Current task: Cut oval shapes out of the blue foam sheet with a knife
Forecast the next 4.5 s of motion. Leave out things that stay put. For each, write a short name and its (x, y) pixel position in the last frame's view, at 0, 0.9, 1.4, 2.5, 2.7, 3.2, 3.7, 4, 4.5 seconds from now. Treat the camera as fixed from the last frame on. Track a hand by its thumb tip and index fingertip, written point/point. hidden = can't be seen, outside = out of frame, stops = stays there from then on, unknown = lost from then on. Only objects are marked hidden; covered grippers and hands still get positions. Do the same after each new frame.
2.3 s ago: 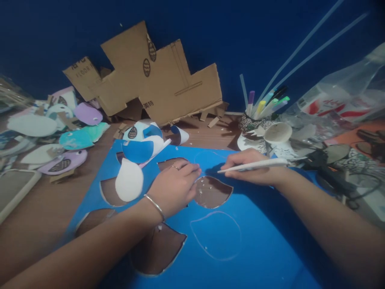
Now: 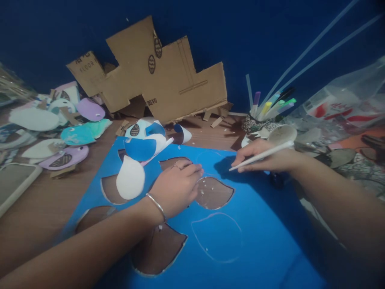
white craft knife: (262, 156) (264, 151) (260, 150) (254, 149) (254, 149) (254, 148) (260, 146) (256, 148) (256, 148)
right hand: (241, 171)/(236, 169) (245, 151)/(247, 160) (238, 154)/(241, 162) (234, 155)/(237, 163) (234, 154)/(237, 161) (235, 153)/(238, 161) (241, 149)/(243, 158) (236, 153)/(240, 162) (236, 153)/(239, 159)

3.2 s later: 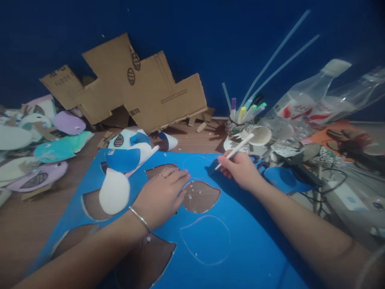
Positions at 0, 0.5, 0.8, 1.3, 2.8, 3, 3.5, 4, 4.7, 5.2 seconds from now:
white craft knife: (235, 151) (240, 148) (237, 151) (236, 150) (236, 147) (236, 146) (236, 145) (237, 144) (239, 142) (240, 141)
right hand: (218, 157)/(222, 163) (224, 152)/(226, 160) (219, 157)/(224, 164) (219, 156)/(223, 162) (219, 156)/(224, 159) (219, 155)/(224, 158) (220, 154)/(225, 158) (220, 152)/(226, 156) (223, 150)/(227, 153) (225, 148)/(228, 151)

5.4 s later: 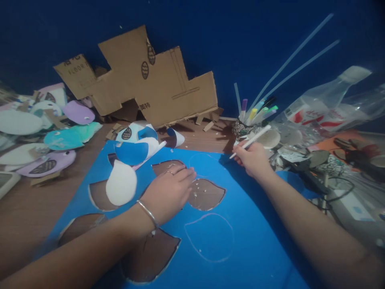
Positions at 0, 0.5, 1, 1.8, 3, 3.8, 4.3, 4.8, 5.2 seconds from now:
white craft knife: (250, 141) (253, 142) (245, 146) (241, 145) (240, 146) (241, 145) (241, 145) (243, 143) (245, 144)
right hand: (234, 148)/(236, 151) (237, 146)/(241, 151) (227, 152)/(231, 157) (225, 151)/(228, 157) (224, 153)/(228, 158) (226, 151)/(229, 157) (225, 152)/(228, 158) (228, 151)/(230, 157) (229, 149)/(231, 155)

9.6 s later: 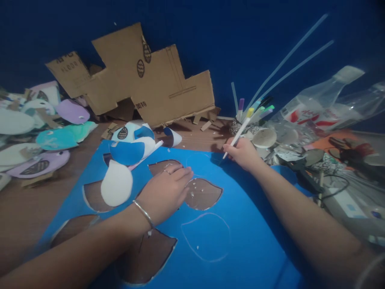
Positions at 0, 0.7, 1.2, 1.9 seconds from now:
white craft knife: (237, 137) (240, 135) (241, 134) (254, 134)
left hand: (188, 186)/(196, 174) (188, 186)/(196, 175) (189, 186)/(196, 174) (174, 169)/(177, 162)
right hand: (223, 146)/(228, 151) (227, 144)/(229, 148) (228, 143)/(229, 146) (236, 136)/(237, 143)

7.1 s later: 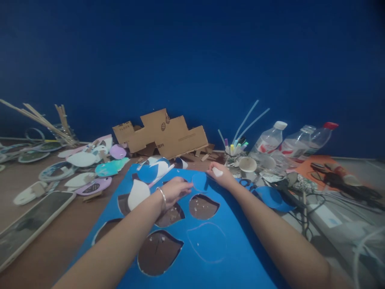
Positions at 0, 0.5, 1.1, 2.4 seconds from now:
white craft knife: (217, 172) (217, 172) (217, 170) (230, 168)
left hand: (193, 184)/(191, 187) (202, 190)/(196, 179) (208, 178)/(205, 172) (217, 175)/(216, 176)
right hand: (209, 171)/(212, 172) (209, 170)/(212, 172) (210, 168)/(213, 171) (222, 157)/(223, 160)

